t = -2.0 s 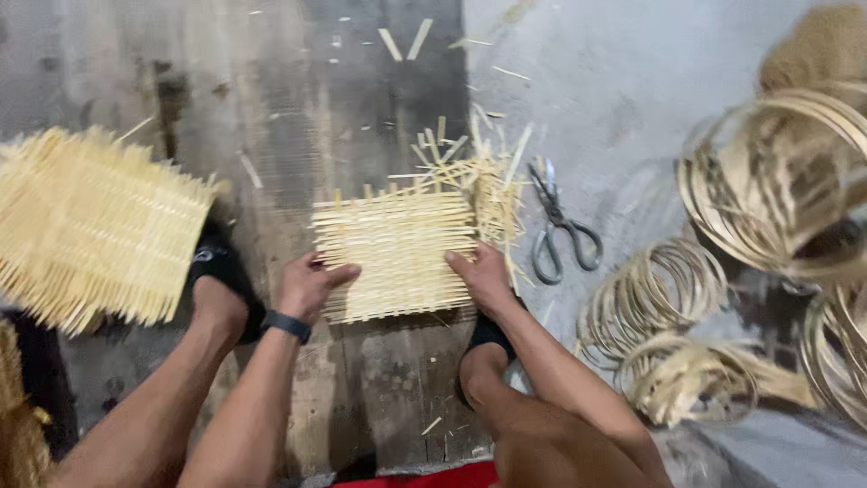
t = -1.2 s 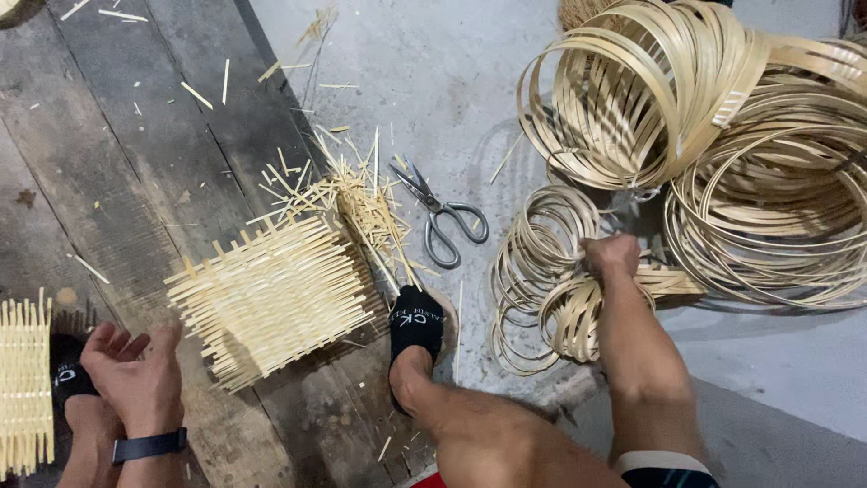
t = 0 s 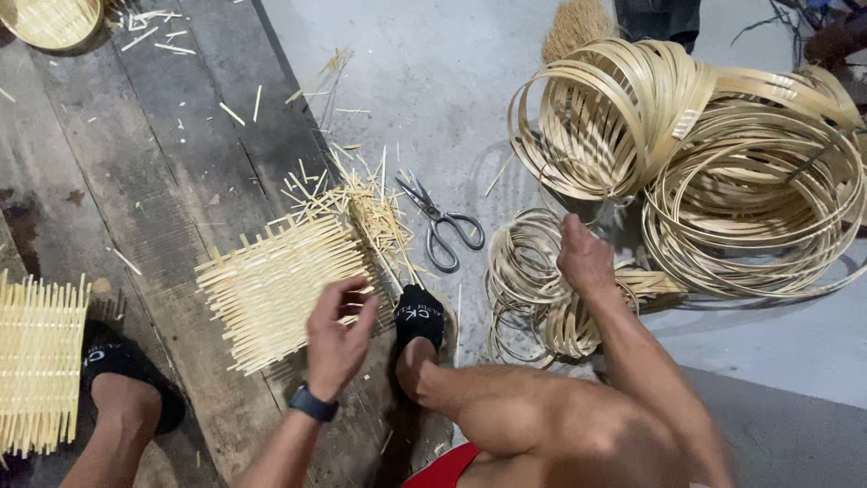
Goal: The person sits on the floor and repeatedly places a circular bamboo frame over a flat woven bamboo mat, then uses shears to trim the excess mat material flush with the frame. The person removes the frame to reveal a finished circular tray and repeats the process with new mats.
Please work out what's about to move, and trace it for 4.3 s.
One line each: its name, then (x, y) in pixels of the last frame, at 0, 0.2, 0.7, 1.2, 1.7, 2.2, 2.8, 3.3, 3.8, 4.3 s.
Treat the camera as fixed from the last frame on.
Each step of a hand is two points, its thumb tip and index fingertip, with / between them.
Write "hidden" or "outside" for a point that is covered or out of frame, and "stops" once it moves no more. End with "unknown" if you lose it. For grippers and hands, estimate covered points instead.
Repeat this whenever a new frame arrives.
bamboo hoop frame: hidden (518, 285) (547, 316) (625, 292) (479, 293) (382, 302) (309, 278) (303, 276) (299, 282) (296, 283)
thin metal ring: hidden (513, 285) (533, 306) (537, 275) (492, 267) stops
left hand: (375, 299)/(367, 281) (437, 254)/(439, 254) (500, 260)/(504, 264) (486, 253)/(487, 255) (446, 174)/(458, 238) (292, 228)/(331, 259) (242, 238)/(253, 258) (230, 261)/(240, 267) (250, 294)/(242, 289) (243, 290)/(237, 286)
right hand: (568, 232)/(569, 232) (540, 239)/(536, 241) (562, 304)/(563, 295) (662, 253)/(658, 251) (457, 253)/(460, 240) (332, 266)/(331, 232) (350, 206)/(350, 245) (345, 243)/(346, 238) (338, 258)/(339, 247) (331, 254)/(336, 246)

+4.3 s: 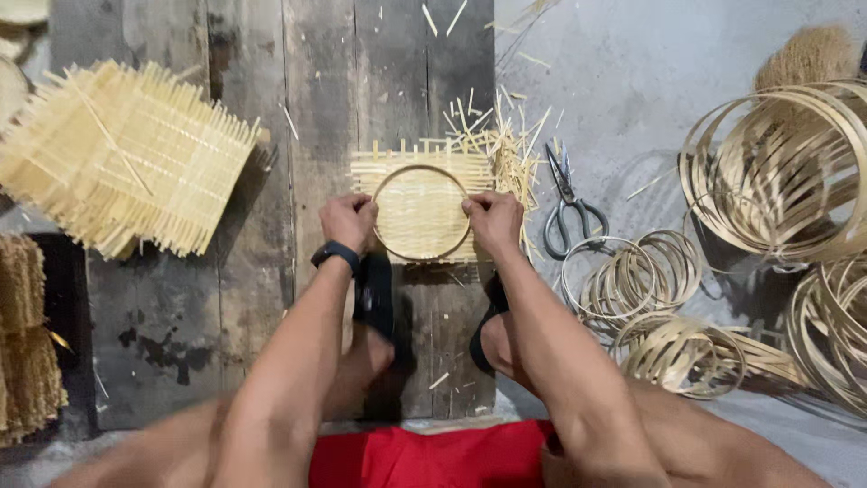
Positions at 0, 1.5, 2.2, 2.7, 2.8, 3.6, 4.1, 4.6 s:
woven bamboo mat: (421, 207) (433, 201) (425, 208) (448, 221) (451, 218) (453, 190) (470, 207) (472, 210)
bamboo hoop frame: (421, 213) (436, 222) (423, 216) (436, 224) (438, 224) (441, 203) (459, 219) (461, 220)
metal shears: (569, 202) (569, 202) (569, 202) (576, 198) (572, 198) (554, 230) (528, 210) (532, 214)
round wooden mold with block handle: hidden hidden hidden (435, 223) (438, 222) (443, 203) (464, 219) (467, 222)
left hand: (375, 199)/(369, 192) (422, 171)/(424, 169) (427, 194)/(427, 163) (447, 278)/(450, 254) (456, 265)/(443, 224) (466, 237)/(429, 175) (462, 245)/(460, 186) (457, 251)/(459, 186)
right hand: (464, 200)/(470, 194) (422, 219)/(440, 175) (534, 137)/(538, 142) (555, 229)/(575, 210) (557, 234)/(586, 208) (530, 246)/(552, 249) (541, 227)/(547, 215) (532, 238)/(560, 225)

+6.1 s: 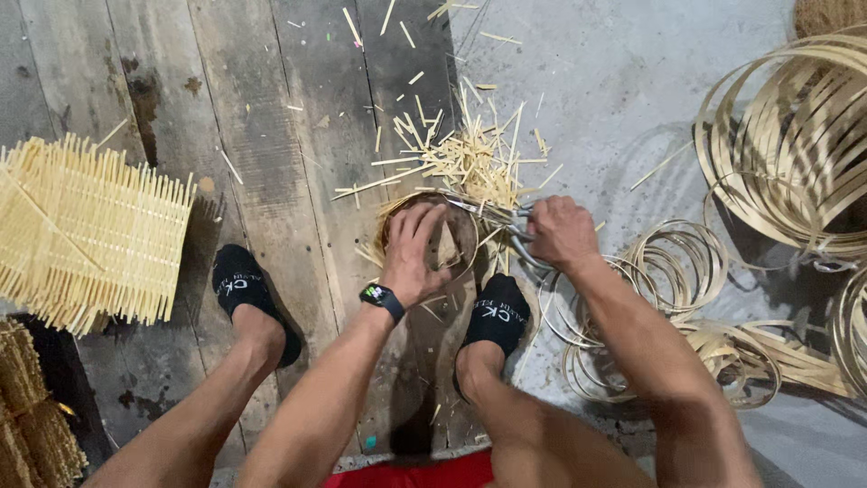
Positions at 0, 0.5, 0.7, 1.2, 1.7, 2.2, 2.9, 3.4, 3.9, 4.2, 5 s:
woven bamboo mat: (425, 239) (424, 232) (430, 237) (433, 243) (426, 240) (423, 243) (422, 239) (425, 244) (426, 243) (421, 240) (444, 253)
bamboo hoop frame: (428, 240) (424, 235) (430, 238) (433, 244) (426, 240) (423, 243) (422, 239) (425, 244) (426, 243) (421, 240) (444, 253)
metal shears: (512, 221) (511, 222) (497, 215) (496, 217) (501, 222) (503, 223) (507, 222) (497, 224) (567, 194) (583, 266) (546, 181)
round wooden mold with block handle: (433, 240) (428, 235) (436, 238) (439, 247) (430, 241) (427, 244) (426, 242) (429, 247) (429, 245) (424, 241) (440, 258)
pile of bamboo trimmings: (474, 163) (474, 163) (474, 163) (474, 163) (474, 163) (474, 163) (474, 163) (474, 163) (488, 161) outside outside
left hand: (445, 273)/(440, 208) (452, 267)/(405, 205) (445, 270)/(420, 206) (427, 280)/(445, 221) (450, 270)/(452, 228) (456, 280)/(450, 234) (429, 276)/(435, 218) (432, 284)/(448, 230) (434, 281)/(439, 223) (449, 267)/(414, 211) (437, 203)/(434, 201)
right hand: (527, 227)/(543, 220) (530, 227)/(542, 215) (525, 224)/(531, 208) (525, 229)/(533, 214) (521, 228)/(532, 215) (522, 226)/(533, 214) (528, 231)/(535, 222) (515, 233)/(528, 216) (565, 215)/(583, 207) (583, 285)/(593, 277) (471, 235)/(476, 227)

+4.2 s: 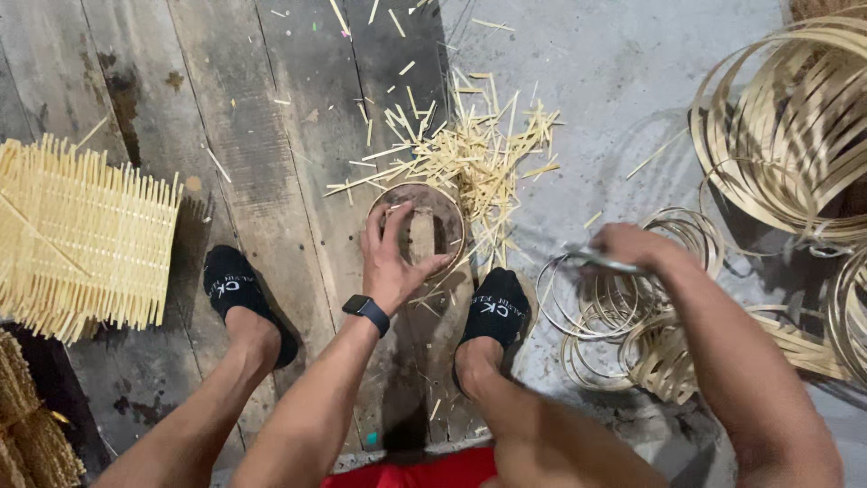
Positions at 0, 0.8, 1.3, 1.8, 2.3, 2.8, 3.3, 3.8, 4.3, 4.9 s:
woven bamboo mat: (416, 233) (443, 244) (441, 242) (437, 243) (432, 239) (435, 222) (375, 241) outside stops
bamboo hoop frame: (416, 233) (443, 244) (441, 242) (437, 243) (432, 239) (435, 222) (375, 241) outside stops
metal shears: (580, 255) (541, 169) stops
round wooden mold with block handle: (419, 235) (435, 251) (437, 246) (437, 242) (434, 236) (457, 257) (480, 253) (457, 251) (401, 230) (390, 238)
woven bamboo mat: (73, 237) (73, 237) (73, 237) (73, 237) (73, 237) (73, 237) (73, 237) (73, 237) (73, 237) (180, 154)
left hand: (445, 260)/(408, 204) (431, 195)/(428, 193) (397, 199)/(394, 196) (397, 229)/(393, 228) (406, 256)/(412, 254) (444, 239)/(434, 211) (345, 219)/(340, 217) (404, 207)/(408, 195) (289, 216)/(265, 196) (235, 235)/(231, 206)
right hand: (580, 273)/(589, 265) (466, 227)/(472, 219) (470, 240)/(475, 235) (477, 243)/(475, 254) (466, 256)/(463, 262) (452, 235)/(443, 229) (510, 256)/(488, 234) (485, 258)/(476, 225) (429, 223)/(442, 241) (470, 207)/(452, 207)

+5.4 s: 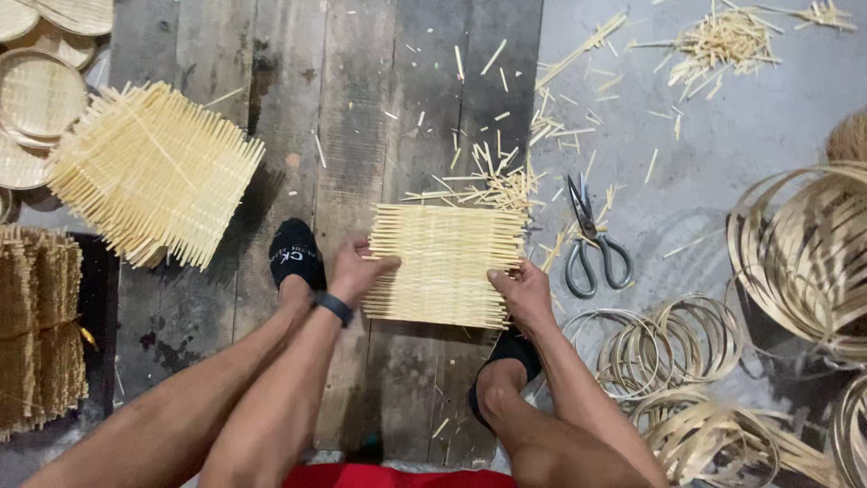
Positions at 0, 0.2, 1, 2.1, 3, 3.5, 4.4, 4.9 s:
bamboo hoop frame: hidden hidden hidden (504, 410) (449, 283) (449, 262) stops
left hand: (400, 256)/(380, 239) (395, 258)/(390, 245) (393, 257)/(344, 217) (440, 236)/(446, 307) (399, 208)/(391, 233) (405, 246)/(397, 239) (408, 250)/(401, 242) (408, 252)/(399, 246)
right hand: (487, 270)/(489, 257) (486, 273)/(489, 264) (609, 325)/(613, 320) (464, 319)/(471, 317) (531, 233)/(514, 261) (495, 254)/(503, 241) (490, 254)/(497, 246) (485, 258)/(495, 250)

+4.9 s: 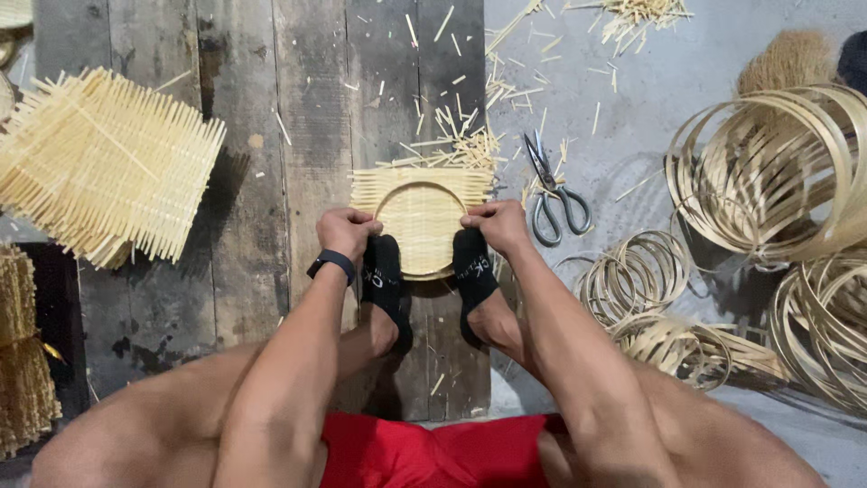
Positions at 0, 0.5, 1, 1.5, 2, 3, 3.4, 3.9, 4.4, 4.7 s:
metal shears: (550, 187) (550, 187) (550, 187) (550, 187) (544, 189) (500, 232) (496, 223) (501, 227) (505, 225) (496, 222)
woven bamboo mat: (421, 222) (429, 216) (426, 225) (427, 225) (430, 221) (452, 211) (456, 213) (457, 219) (452, 216) (451, 223)
bamboo hoop frame: (421, 230) (430, 234) (426, 234) (424, 229) (420, 222) (447, 222) (449, 225) (448, 227) (446, 224) (446, 231)
left hand: (381, 221)/(372, 216) (424, 185)/(428, 179) (422, 186)/(423, 184) (435, 213)/(430, 187) (410, 261)/(401, 224) (465, 245)/(441, 198) (457, 254)/(454, 200) (457, 261)/(466, 196) (453, 262)/(442, 197) (442, 267)/(456, 201)
right hand: (456, 215)/(464, 208) (402, 286)/(409, 235) (426, 185)/(439, 187) (529, 160)/(536, 158) (548, 226)/(564, 210) (516, 245)/(532, 232) (516, 234)/(533, 223) (524, 231)/(534, 221) (528, 230)/(541, 222) (521, 230)/(533, 216)

